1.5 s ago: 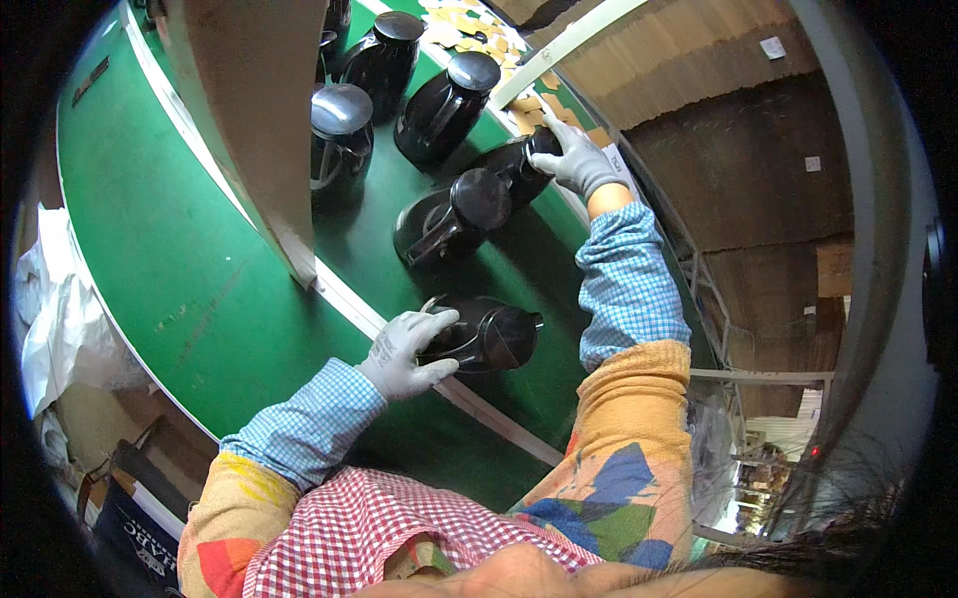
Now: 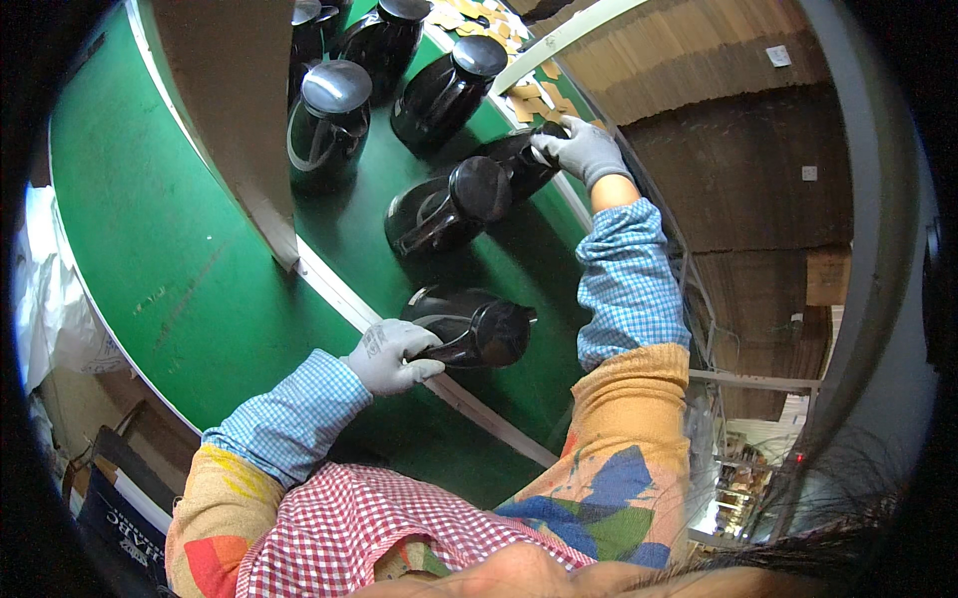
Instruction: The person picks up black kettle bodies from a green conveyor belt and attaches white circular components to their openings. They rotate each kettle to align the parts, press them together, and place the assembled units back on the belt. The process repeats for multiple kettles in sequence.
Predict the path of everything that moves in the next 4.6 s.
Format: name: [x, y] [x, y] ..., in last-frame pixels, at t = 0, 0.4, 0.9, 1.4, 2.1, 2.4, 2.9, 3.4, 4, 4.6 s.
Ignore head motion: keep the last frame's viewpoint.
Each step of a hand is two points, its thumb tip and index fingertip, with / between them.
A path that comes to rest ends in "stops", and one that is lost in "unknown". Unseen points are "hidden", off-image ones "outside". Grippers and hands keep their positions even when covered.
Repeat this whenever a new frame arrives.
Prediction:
black kettle with lid: [516, 163] [514, 163] [519, 162] [527, 172] [497, 161] [497, 161] [497, 161] [497, 161] [497, 161] hidden
black kettle with lid: [445, 97] [445, 97] [445, 97] [445, 97] [445, 102] [451, 106] [447, 108] [455, 110] [455, 112] [458, 117]
right hand: [532, 137]/[563, 125] [533, 131]/[561, 127] [538, 134]/[570, 141] [526, 135]/[567, 142] [461, 74]/[482, 43] [473, 34]/[504, 36] [486, 37]/[509, 47] [499, 36]/[513, 44] [476, 58]/[509, 52] [486, 51]/[525, 40]

